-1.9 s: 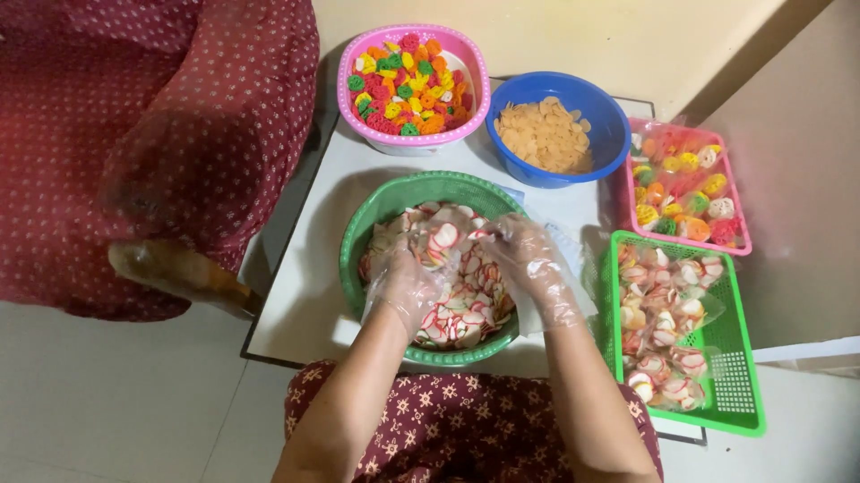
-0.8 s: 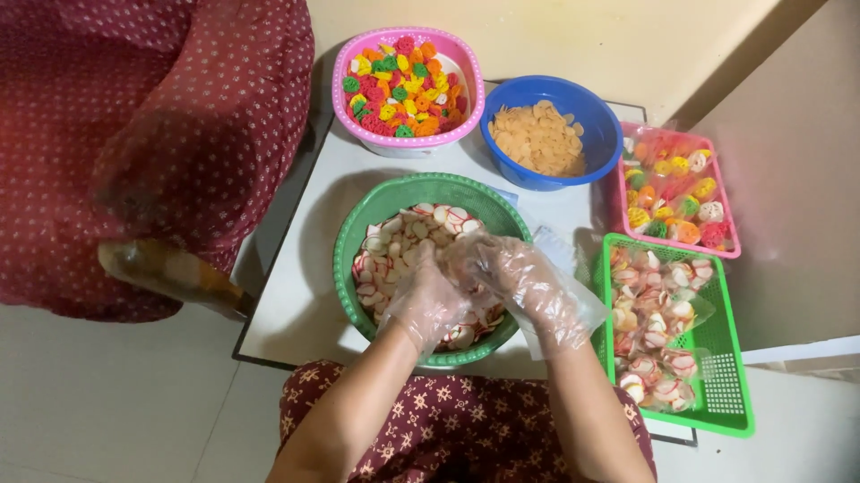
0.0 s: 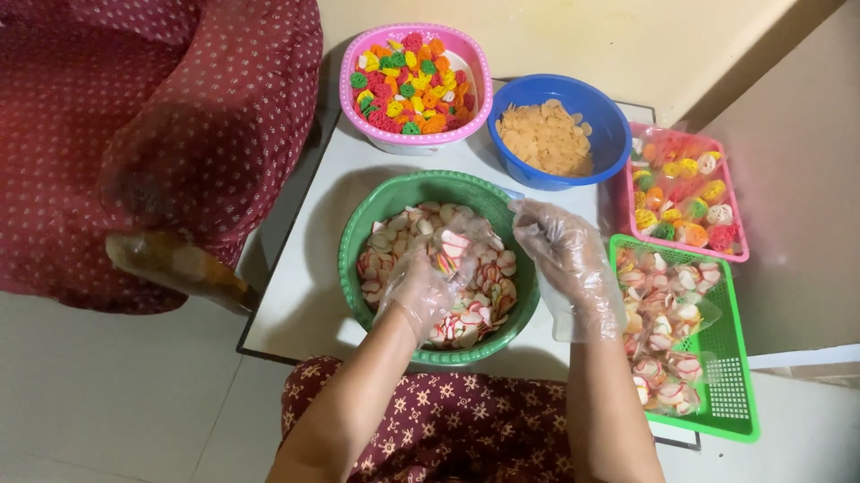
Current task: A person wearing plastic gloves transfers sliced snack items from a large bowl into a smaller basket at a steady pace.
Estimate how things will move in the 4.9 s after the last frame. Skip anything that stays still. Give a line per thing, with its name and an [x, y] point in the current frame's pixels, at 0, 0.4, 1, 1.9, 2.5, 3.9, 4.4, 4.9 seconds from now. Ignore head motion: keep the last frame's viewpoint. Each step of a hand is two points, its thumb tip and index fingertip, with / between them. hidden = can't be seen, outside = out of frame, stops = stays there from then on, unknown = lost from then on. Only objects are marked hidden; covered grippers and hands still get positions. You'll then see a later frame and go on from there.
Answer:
small clear plastic bag of red-edged crackers: [450, 251] [421, 231] [422, 229] [455, 254] [442, 243] [421, 235] [442, 250] [455, 256]
left hand: [432, 227]/[446, 234] [402, 218]/[408, 218] [448, 237]/[422, 226] [433, 235]/[439, 245] [427, 221]/[441, 225] [398, 220]/[408, 220] [425, 231]/[430, 236] [429, 238]/[437, 244]
right hand: [509, 240]/[511, 223] [489, 276]/[484, 268] [480, 305]/[475, 305] [492, 230]/[503, 221] [496, 277]/[491, 263] [453, 308]/[459, 290] [493, 248]/[492, 234] [495, 254]/[490, 235]

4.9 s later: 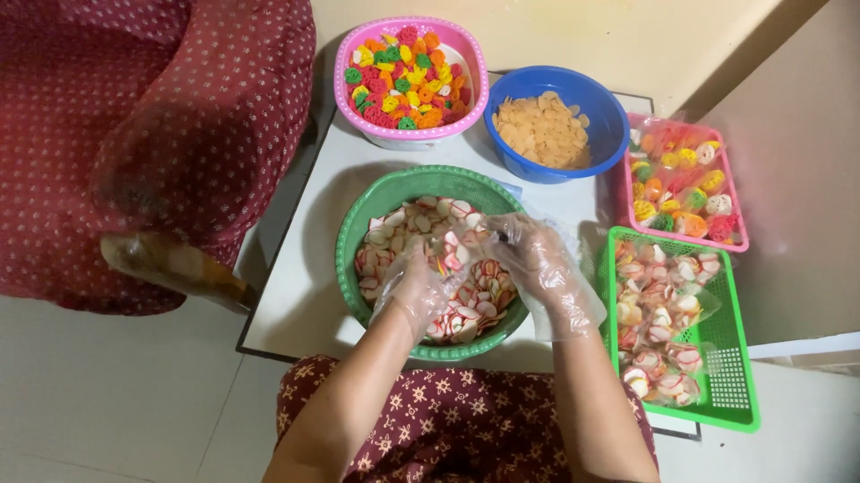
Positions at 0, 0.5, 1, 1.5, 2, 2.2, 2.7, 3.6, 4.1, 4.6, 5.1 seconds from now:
small clear plastic bag of red-edged crackers: [450, 252] [459, 262] [423, 231] [422, 236] [440, 248] [448, 251] [454, 253] [645, 291] [803, 293] [770, 279] [729, 296]
left hand: [424, 234]/[433, 240] [433, 236]/[445, 249] [399, 219]/[409, 214] [395, 221]/[411, 218] [412, 222]/[425, 232] [433, 233]/[438, 242] [434, 237]/[451, 244] [640, 280]/[636, 270] [788, 258]/[769, 263] [785, 254]/[768, 256] [734, 256]/[727, 260]
right hand: [490, 249]/[485, 230] [487, 226]/[487, 215] [470, 272]/[466, 257] [455, 306]/[456, 290] [490, 225]/[508, 220] [478, 227]/[493, 222] [472, 269]/[475, 259] [660, 300]/[661, 293] [821, 296]/[843, 292] [787, 280]/[800, 281] [739, 290]/[742, 295]

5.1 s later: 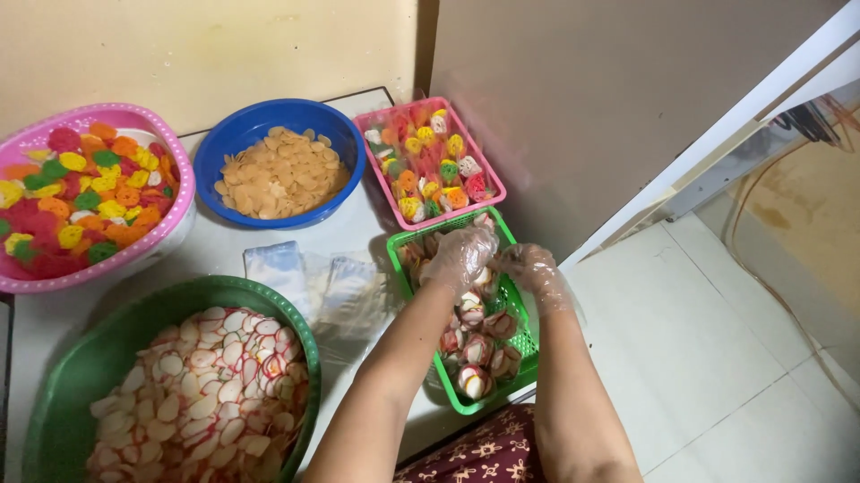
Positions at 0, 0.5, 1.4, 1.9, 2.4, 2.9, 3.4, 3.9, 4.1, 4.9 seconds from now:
small clear plastic bag: hidden hidden hidden [318, 295] [162, 400] [170, 381] [173, 391] [165, 390] [152, 391] [165, 384]
left hand: [481, 228]/[479, 234] [454, 237]/[453, 238] [173, 359]/[141, 353] [131, 377]/[109, 364] [163, 424]/[124, 386] [162, 395]/[151, 393] [141, 427]/[121, 400] [144, 408]/[107, 385] [162, 392]/[143, 375] [159, 403]/[131, 373]
right hand: [494, 261]/[501, 261] [513, 256]/[509, 242] [346, 322]/[348, 331] [324, 299]/[322, 303] [185, 403]/[181, 402] [175, 399]/[165, 376] [196, 383]/[206, 370] [200, 381]/[200, 373] [156, 399]/[167, 396] [179, 353]/[182, 353]

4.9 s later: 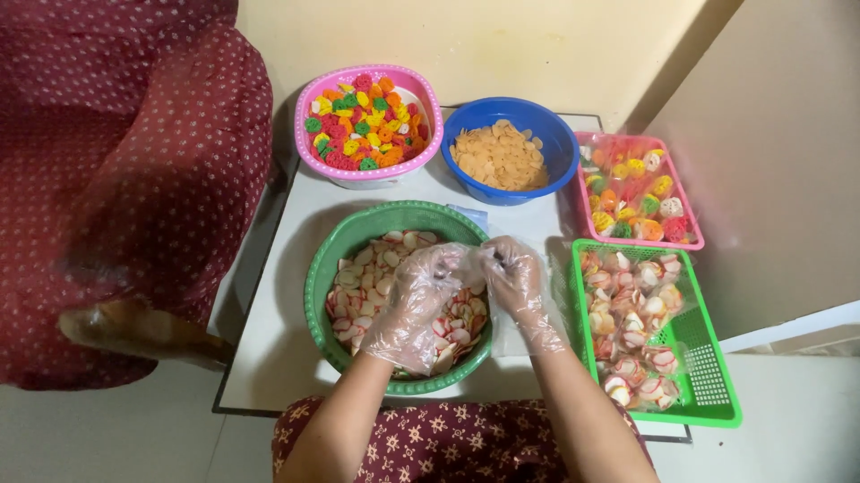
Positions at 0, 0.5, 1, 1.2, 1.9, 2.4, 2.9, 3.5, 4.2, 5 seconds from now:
small clear plastic bag: [472, 268] [466, 261] [457, 262] [445, 255] [397, 255] [394, 257] [403, 257] [421, 264] [396, 263] [397, 265]
left hand: [471, 278]/[466, 250] [459, 277]/[460, 247] [448, 262]/[459, 252] [439, 264]/[449, 248] [406, 245]/[402, 244] [401, 257]/[407, 242] [404, 267]/[413, 254] [426, 276]/[428, 263] [403, 271]/[411, 257] [404, 276]/[412, 258]
right hand: [484, 252]/[480, 255] [480, 263]/[478, 255] [471, 283]/[474, 269] [461, 279]/[462, 264] [464, 284]/[461, 275] [461, 266]/[467, 275] [456, 277]/[447, 263] [435, 269]/[436, 255] [462, 284]/[462, 292] [449, 273]/[459, 275]

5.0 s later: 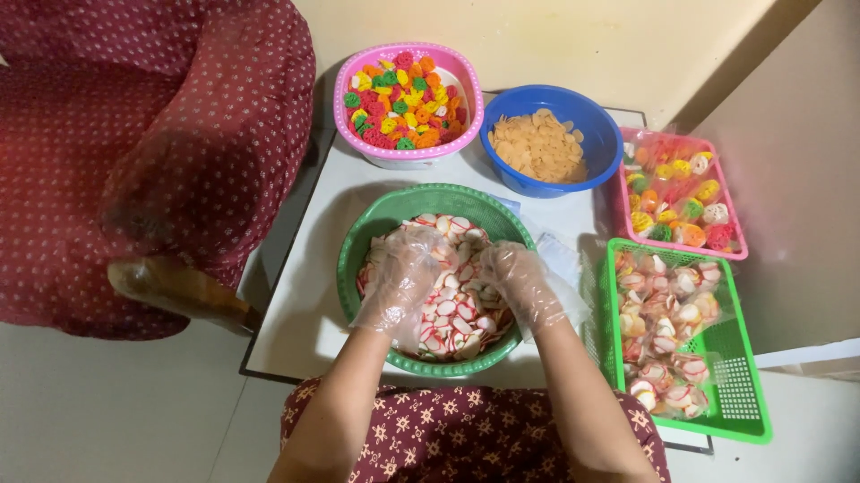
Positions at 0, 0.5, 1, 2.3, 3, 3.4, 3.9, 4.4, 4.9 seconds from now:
small clear plastic bag: [430, 250] [446, 257] [430, 251] [447, 257] [424, 245] [424, 246] [432, 252] stops
left hand: [437, 261]/[446, 244] [445, 268]/[452, 254] [445, 262]/[451, 243] [467, 273]/[462, 257] [427, 254]/[434, 236] [428, 247]/[435, 226] [436, 271]/[449, 268] [447, 265]/[447, 244] [437, 266]/[433, 258]
right hand: [479, 262]/[490, 265] [454, 264]/[462, 252] [484, 282]/[490, 281] [463, 255]/[463, 238] [486, 273]/[468, 272] [461, 303]/[470, 309] [479, 297]/[477, 282] [455, 311]/[441, 304] [477, 297]/[477, 296]

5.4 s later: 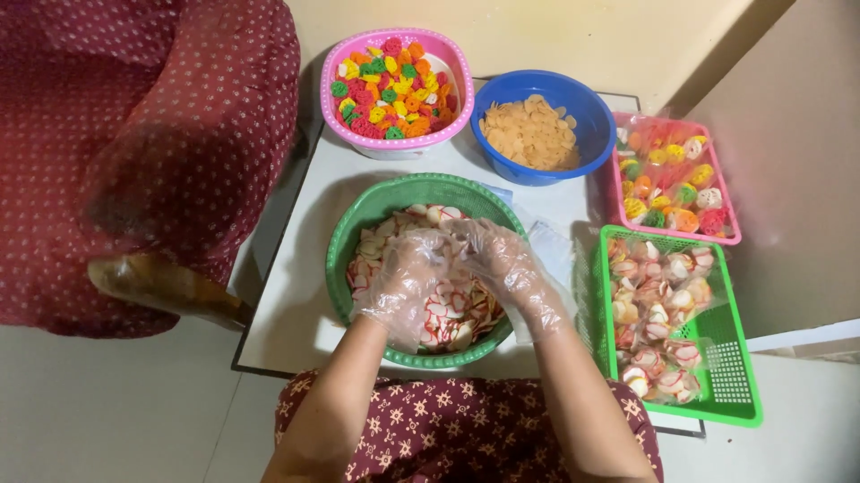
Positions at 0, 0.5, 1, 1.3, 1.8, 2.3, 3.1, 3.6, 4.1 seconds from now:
small clear plastic bag: [438, 251] [416, 238] [415, 235] [414, 235] [417, 238] [435, 252] [442, 255] [441, 266] [447, 265]
left hand: [451, 265]/[450, 246] [434, 243]/[411, 219] [416, 248]/[420, 227] [420, 247]/[418, 220] [433, 247]/[426, 220] [441, 263]/[445, 245] [454, 258]/[452, 240] [423, 264]/[418, 252] [427, 231]/[445, 243]
right hand: [457, 261]/[451, 231] [464, 282]/[457, 268] [458, 276]/[439, 286] [448, 298]/[435, 285] [459, 279]/[442, 281] [472, 250]/[475, 239] [480, 256]/[457, 250] [460, 262]/[470, 259] [464, 263]/[472, 260]

